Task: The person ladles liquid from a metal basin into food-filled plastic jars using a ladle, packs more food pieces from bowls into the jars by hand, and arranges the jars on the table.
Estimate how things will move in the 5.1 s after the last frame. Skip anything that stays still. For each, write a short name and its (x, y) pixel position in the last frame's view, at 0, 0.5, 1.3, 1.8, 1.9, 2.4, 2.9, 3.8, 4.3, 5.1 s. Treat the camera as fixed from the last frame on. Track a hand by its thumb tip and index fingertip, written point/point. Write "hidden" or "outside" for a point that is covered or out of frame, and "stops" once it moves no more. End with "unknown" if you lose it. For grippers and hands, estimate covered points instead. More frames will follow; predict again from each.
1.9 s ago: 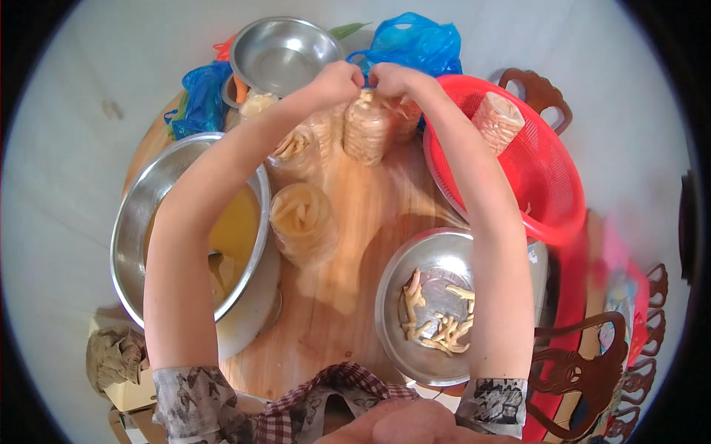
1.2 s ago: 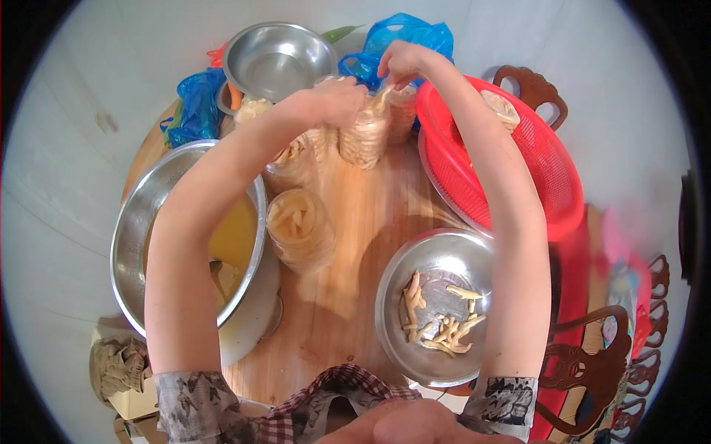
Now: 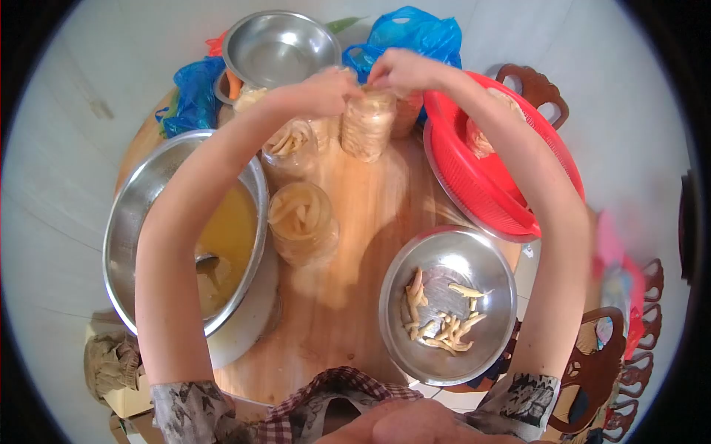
handful of pale food strips: (453, 330) (453, 330) (453, 330) (442, 325) (436, 325) (484, 214) (392, 76) hidden hidden hidden
left hand: (335, 104)/(358, 100) (340, 109)/(357, 97) (350, 104)/(357, 93) (384, 301)/(386, 297) (372, 328)/(376, 321) (385, 145)/(387, 145) (375, 83)/(375, 80) (365, 46)/(370, 44) (314, 66)/(318, 62) (306, 87)/(323, 75)
right hand: (380, 85)/(374, 86) (393, 107)/(380, 112) (443, 302)/(445, 280) (446, 336)/(443, 306) (446, 334)/(438, 316) (489, 234)/(470, 213) (396, 76)/(379, 73) (407, 87)/(401, 79) (365, 59)/(367, 61) (342, 75)/(322, 63)

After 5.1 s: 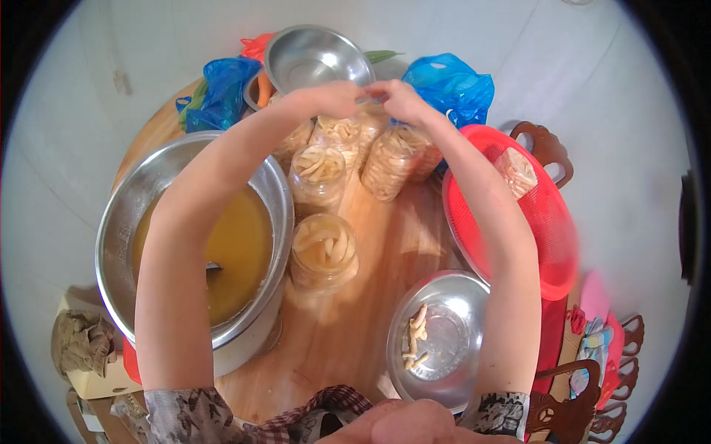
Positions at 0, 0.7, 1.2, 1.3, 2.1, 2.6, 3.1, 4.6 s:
plastic jar packed with pale strips: (392, 163) (392, 163) (392, 163) (392, 163) (392, 165) (367, 193) stops
plastic jar packed with pale strips: (429, 158) (429, 158) (429, 158) (429, 158) (433, 153) (420, 185) stops
left hand: (347, 108)/(364, 99) (370, 121)/(375, 120) (364, 105)/(377, 106) (367, 105)/(379, 105) (412, 159)/(427, 130) (377, 185)/(398, 154) (394, 160)/(418, 161) (403, 154)/(425, 159)
right hand: (382, 104)/(364, 87) (441, 126)/(444, 124) (433, 128)/(433, 127) (431, 128)/(434, 126) (425, 133)/(425, 118) (426, 182)/(420, 148) (464, 170)/(447, 173) (447, 124)/(440, 119)

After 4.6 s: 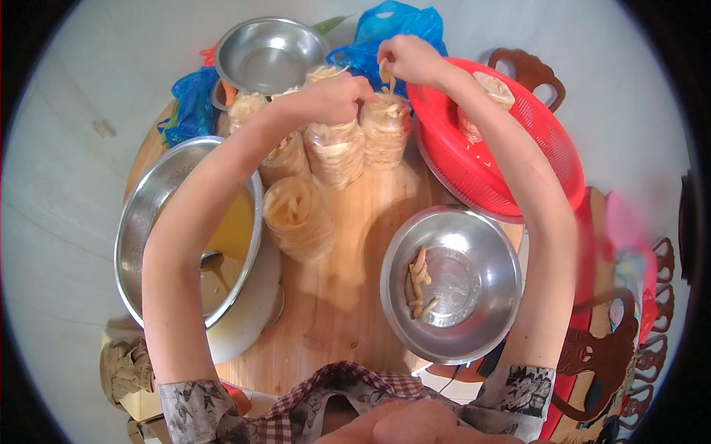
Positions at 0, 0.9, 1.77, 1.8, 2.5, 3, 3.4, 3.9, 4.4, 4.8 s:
left hand: (349, 105)/(374, 103) (327, 86)/(344, 86) (364, 97)/(394, 85) (366, 99)/(395, 88) (348, 112)/(379, 108) (353, 109)/(378, 99) (353, 121)/(386, 117) (362, 109)/(383, 102) (368, 117)/(369, 101) (381, 119)/(384, 111)
right hand: (388, 65)/(382, 62) (371, 91)/(367, 87) (442, 139)/(437, 135) (448, 169)/(440, 164) (398, 137)/(387, 119) (397, 150)/(389, 108) (388, 131)/(384, 117) (398, 138)/(385, 110) (380, 131)/(381, 104) (411, 226)/(411, 212)

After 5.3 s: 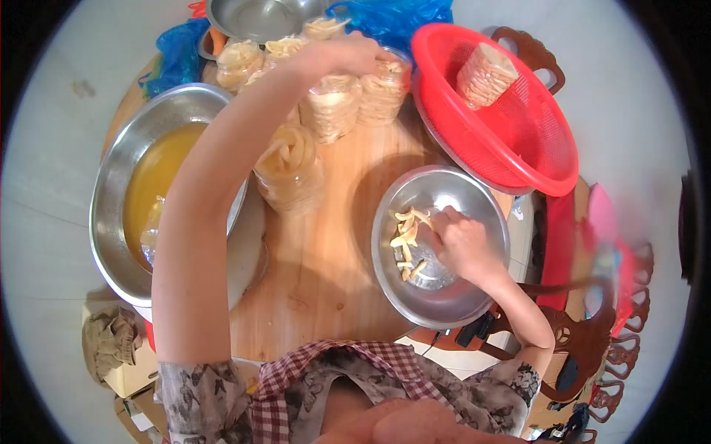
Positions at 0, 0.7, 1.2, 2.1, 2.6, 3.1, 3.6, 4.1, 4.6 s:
plastic jar packed with pale strips: (485, 75) (485, 75) (485, 75) (485, 75) (485, 75) (488, 80) (478, 80) (497, 98) (536, 75)
left hand: (365, 66)/(397, 62) (363, 52)/(383, 48) (353, 69)/(385, 57) (205, 76)/(239, 55) (175, 146)/(205, 120) (214, 118)/(250, 95) (311, 91)/(349, 76) (341, 64)/(367, 53) (506, 65)/(472, 15)
right hand: (439, 236)/(438, 224) (377, 55)/(383, 52) (380, 81)/(383, 73) (380, 137)/(383, 133) (375, 102)/(372, 91) (515, 58)/(529, 65) (479, 70)/(487, 52) (525, 87)/(521, 93) (582, 94)/(562, 79)

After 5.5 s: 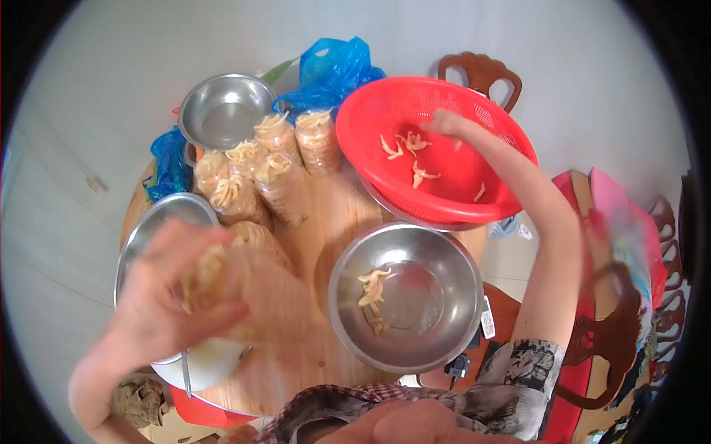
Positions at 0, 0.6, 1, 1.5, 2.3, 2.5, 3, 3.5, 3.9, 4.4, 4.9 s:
plastic jar packed with pale strips: (247, 294) (288, 282) (315, 245) (316, 228) stops
small clump of pale food strips: (409, 143) (391, 150) (388, 140) hidden hidden hidden hidden hidden hidden hidden hidden
left hand: (229, 301)/(221, 234) (286, 294)/(290, 239) (313, 253)/(314, 192) (264, 224)/(267, 186) (289, 220)/(294, 211) (287, 224)/(294, 211) (283, 207)/(307, 192) (292, 240)/(308, 206) (279, 204)/(302, 189) (281, 226)/(297, 202) (317, 152)/(316, 136)
right hand: (417, 125)/(432, 129) (385, 157)/(387, 152) (383, 129)/(391, 133) (297, 216)/(285, 203) (325, 213)/(322, 213) (330, 219)/(322, 215) (314, 220)/(314, 201) (320, 236)/(320, 205) (320, 236)/(322, 221) (328, 243)/(321, 218) (534, 150)/(564, 148)

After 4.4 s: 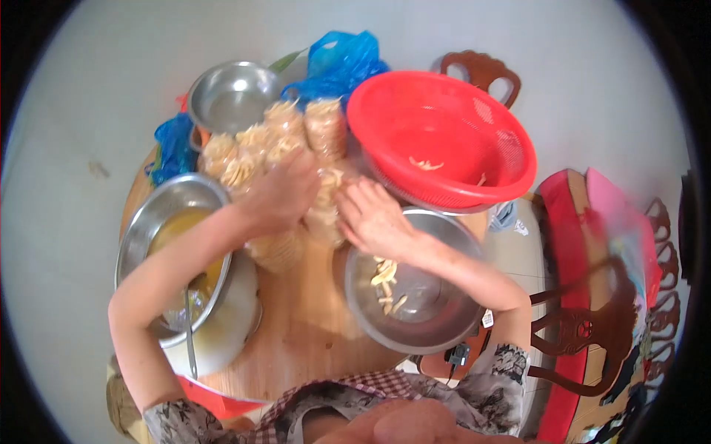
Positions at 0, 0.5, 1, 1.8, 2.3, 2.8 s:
left hand: (298, 204)/(315, 181) (336, 133)/(334, 118) (374, 97)/(388, 91) (334, 123)/(329, 93) (369, 16)/(365, 16) (371, 99)/(372, 119)
right hand: (346, 222)/(341, 196) (539, 144)/(566, 144) (552, 149)/(565, 139) (559, 175)/(591, 173) (571, 107)/(579, 100) (546, 162)/(521, 160)

